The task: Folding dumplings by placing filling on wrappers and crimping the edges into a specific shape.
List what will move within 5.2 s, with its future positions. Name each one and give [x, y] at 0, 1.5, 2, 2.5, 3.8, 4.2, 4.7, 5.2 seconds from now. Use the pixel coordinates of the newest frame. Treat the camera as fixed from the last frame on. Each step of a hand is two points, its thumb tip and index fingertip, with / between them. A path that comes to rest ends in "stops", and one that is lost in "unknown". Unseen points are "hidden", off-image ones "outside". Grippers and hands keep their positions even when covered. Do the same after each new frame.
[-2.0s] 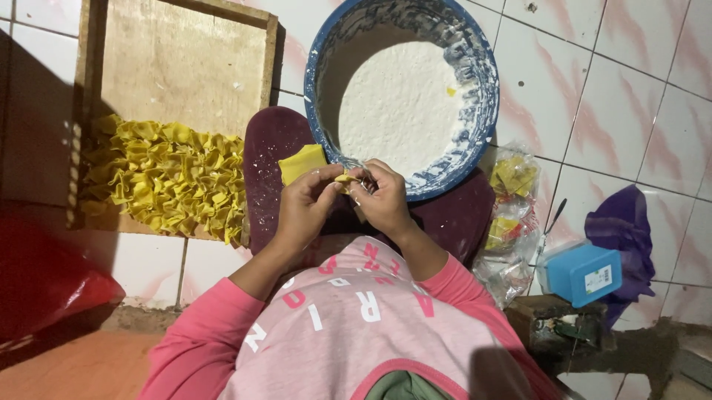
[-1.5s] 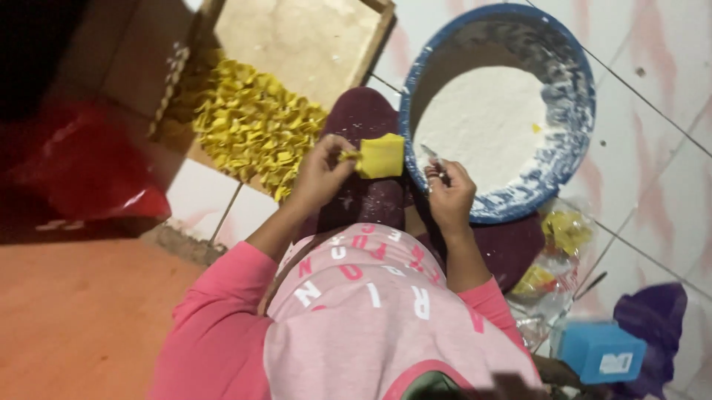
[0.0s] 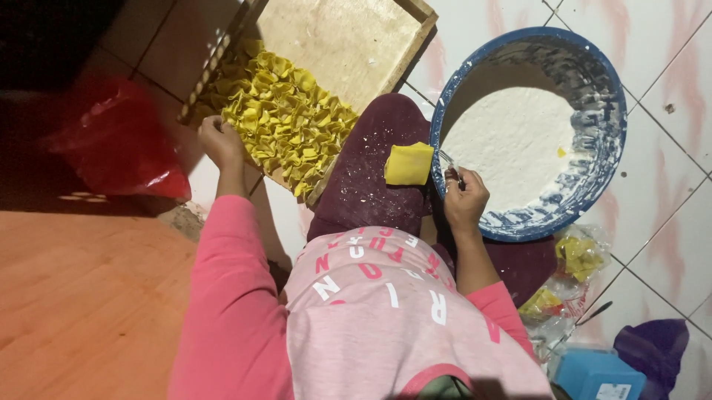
metal fork: [452, 169] [446, 167] [431, 149] [440, 156] [446, 161] [431, 168] [439, 166] [446, 166]
stack of yellow wrappers: [408, 164] [412, 158] [408, 163] [406, 157] [403, 150] stops
yellow dumpling wrapper: hidden hidden hidden [418, 153] [397, 131] [418, 170] [415, 171] [421, 181]
left hand: [228, 127]/[223, 123] [414, 169]/[410, 168] [408, 167]/[420, 156] [415, 170]/[421, 166] [386, 116]/[387, 122] [406, 137]/[405, 142] [419, 166]/[417, 160] [419, 173]/[419, 173]
right hand: [450, 172]/[449, 171] [438, 178]/[436, 178] [419, 160]/[419, 167] [424, 166]/[422, 171] [421, 171]/[434, 165] [411, 185]/[428, 175] [418, 174]/[424, 172] [431, 170]/[427, 181]

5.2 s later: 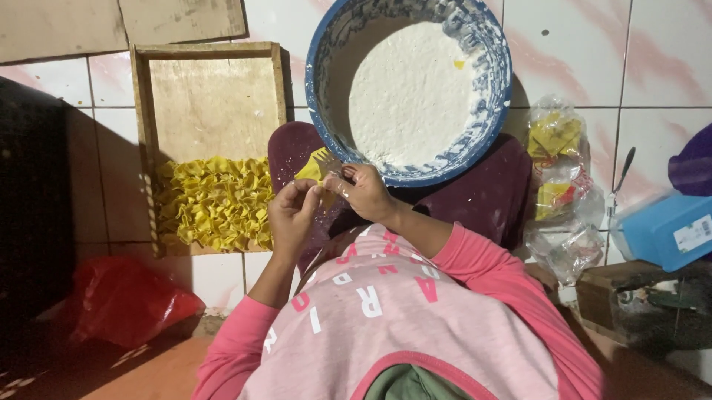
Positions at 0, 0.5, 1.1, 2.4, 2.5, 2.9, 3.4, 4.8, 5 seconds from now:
metal fork: [335, 168] [342, 164] [343, 154] [387, 159] [391, 157] [393, 159] [398, 162] [344, 172] [351, 160]
yellow dumpling wrapper: [326, 193] [316, 182] [257, 184] [318, 178] [317, 179] [317, 178] [317, 178] [320, 182] [310, 176]
left hand: [321, 188]/[321, 188] [305, 184]/[307, 184] [229, 192]/[234, 186] [297, 165]/[307, 161] [297, 164]/[306, 160] [296, 164]/[305, 160] [296, 164]/[306, 161] [289, 172]/[307, 170] [277, 167]/[293, 166]
right hand: [323, 181]/[329, 190] [330, 171]/[335, 187] [333, 167]/[338, 163] [402, 157]/[399, 163] [406, 156]/[404, 162] [412, 161]/[405, 163] [413, 162]/[408, 164] [366, 174]/[362, 171] [373, 165]/[367, 161]

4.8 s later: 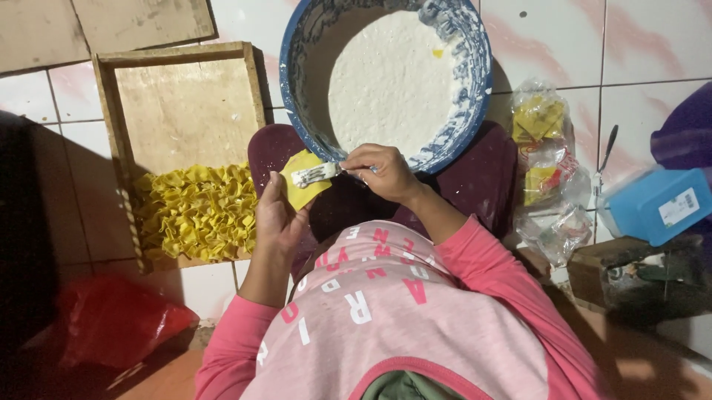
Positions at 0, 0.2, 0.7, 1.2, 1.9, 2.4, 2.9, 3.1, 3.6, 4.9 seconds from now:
metal fork: [325, 171] [331, 158] [321, 188] [320, 195] [323, 192] [328, 179] [343, 164] [336, 168] [334, 170] [364, 147]
yellow dumpling wrapper: [303, 182] [291, 178] [310, 183] [317, 195] [317, 191] [316, 192] [325, 189] [322, 185] [324, 179] [186, 262]
left hand: [270, 176]/[288, 171] [256, 172]/[273, 169] [287, 175]/[312, 174] [295, 174]/[317, 168] [324, 192]/[320, 181] [314, 192]/[314, 182] [317, 191]/[316, 184] [320, 192]/[314, 183] [327, 196]/[324, 181] [189, 264]/[185, 270]
right hand: [348, 171]/[343, 168] [354, 161]/[347, 158] [328, 186]/[328, 181] [325, 190]/[323, 186] [323, 193]/[324, 188] [329, 183]/[327, 177] [335, 180]/[337, 185] [323, 203]/[329, 187] [329, 186]/[339, 189] [362, 155]/[361, 157]

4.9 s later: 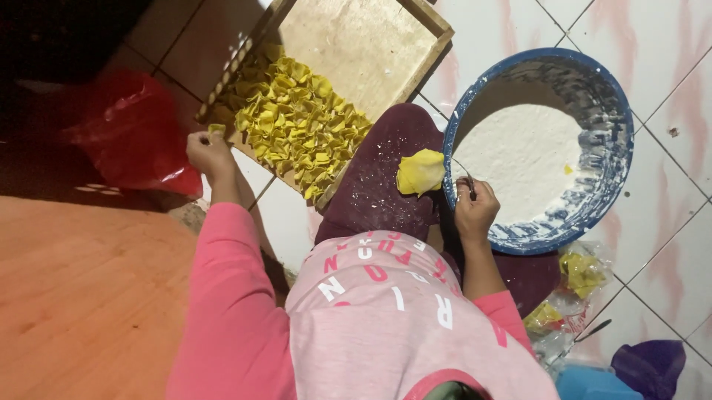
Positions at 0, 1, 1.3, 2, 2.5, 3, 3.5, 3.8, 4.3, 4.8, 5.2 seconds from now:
metal fork: [467, 179] [469, 176] [475, 175] [468, 197] [468, 196] [466, 200] [461, 197] [462, 201] [455, 178] [448, 174] [462, 210]
yellow dumpling wrapper: hidden [425, 166] [431, 159] [417, 163] [419, 167] [414, 168] [411, 168] [407, 166] [432, 170] [414, 153] [445, 181]
left hand: [217, 134]/[211, 136] [375, 154]/[381, 150] [427, 186]/[432, 180] [410, 150]/[410, 153] [417, 160]/[422, 158] [410, 162]/[414, 157] [408, 162]/[412, 159] [396, 157]/[404, 157] [420, 156]/[427, 155] [394, 135]/[405, 137] [441, 160]/[448, 180]
right hand: [459, 183]/[457, 184] [462, 175]/[464, 176] [475, 188]/[478, 181] [480, 206]/[478, 202] [478, 201]/[477, 206] [478, 208]/[474, 206] [472, 210]/[466, 209] [469, 208]/[464, 205] [458, 197]/[461, 189] [459, 195]/[459, 188] [456, 197]/[455, 189]

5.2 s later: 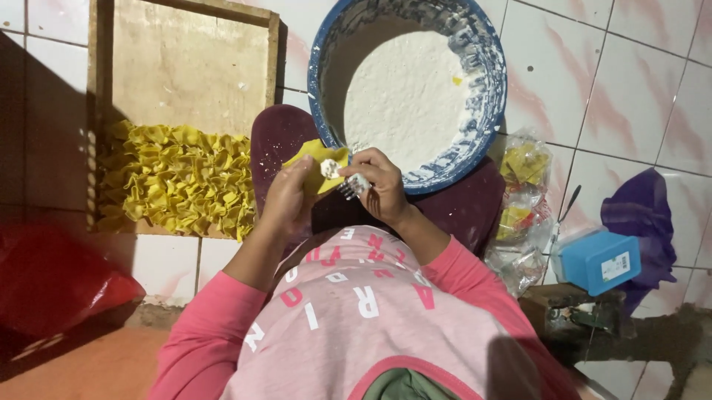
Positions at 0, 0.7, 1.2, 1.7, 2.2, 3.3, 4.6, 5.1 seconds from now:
metal fork: [356, 186] [369, 176] [354, 191] [362, 174] [372, 159] [357, 153] [359, 145] [359, 145]
yellow dumpling wrapper: [326, 168] [331, 177] [334, 183] [333, 180] [339, 180] [279, 169] [132, 218] hidden
left hand: [309, 151]/[326, 167] [311, 165]/[331, 152] [336, 183]/[335, 173] [330, 180]/[331, 171] [335, 183]/[331, 172] [288, 177]/[285, 163] [137, 217]/[134, 220] [168, 199]/[166, 197]
right hand: [344, 176]/[338, 171] [346, 174]/[348, 170] [343, 187]/[337, 181] [345, 172]/[344, 168] [352, 172]/[350, 176] [354, 164]/[352, 155] [359, 152]/[363, 155] [360, 151]/[364, 148]

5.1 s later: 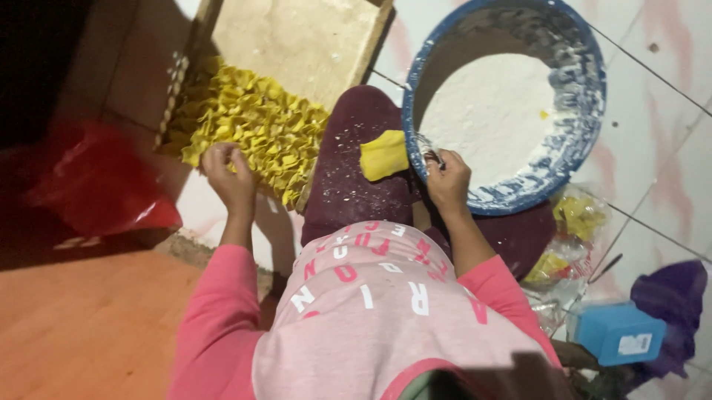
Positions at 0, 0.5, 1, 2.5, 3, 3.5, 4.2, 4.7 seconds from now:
metal fork: [429, 152] [439, 152] [440, 164] [453, 176] [448, 178] [446, 174] [419, 157] [441, 165]
left hand: [236, 150]/[236, 148] [404, 168]/[409, 155] [411, 169]/[409, 167] [382, 141]/[393, 132] [379, 143]/[390, 131] [376, 137]/[391, 126] [372, 139]/[384, 137] [373, 128]/[388, 130]
right hand: [429, 159]/[434, 157] [434, 157]/[438, 157] [431, 166]/[431, 161] [473, 187]/[466, 187] [460, 187]/[454, 186] [460, 183]/[452, 181] [430, 176]/[430, 166] [429, 178]/[438, 159]

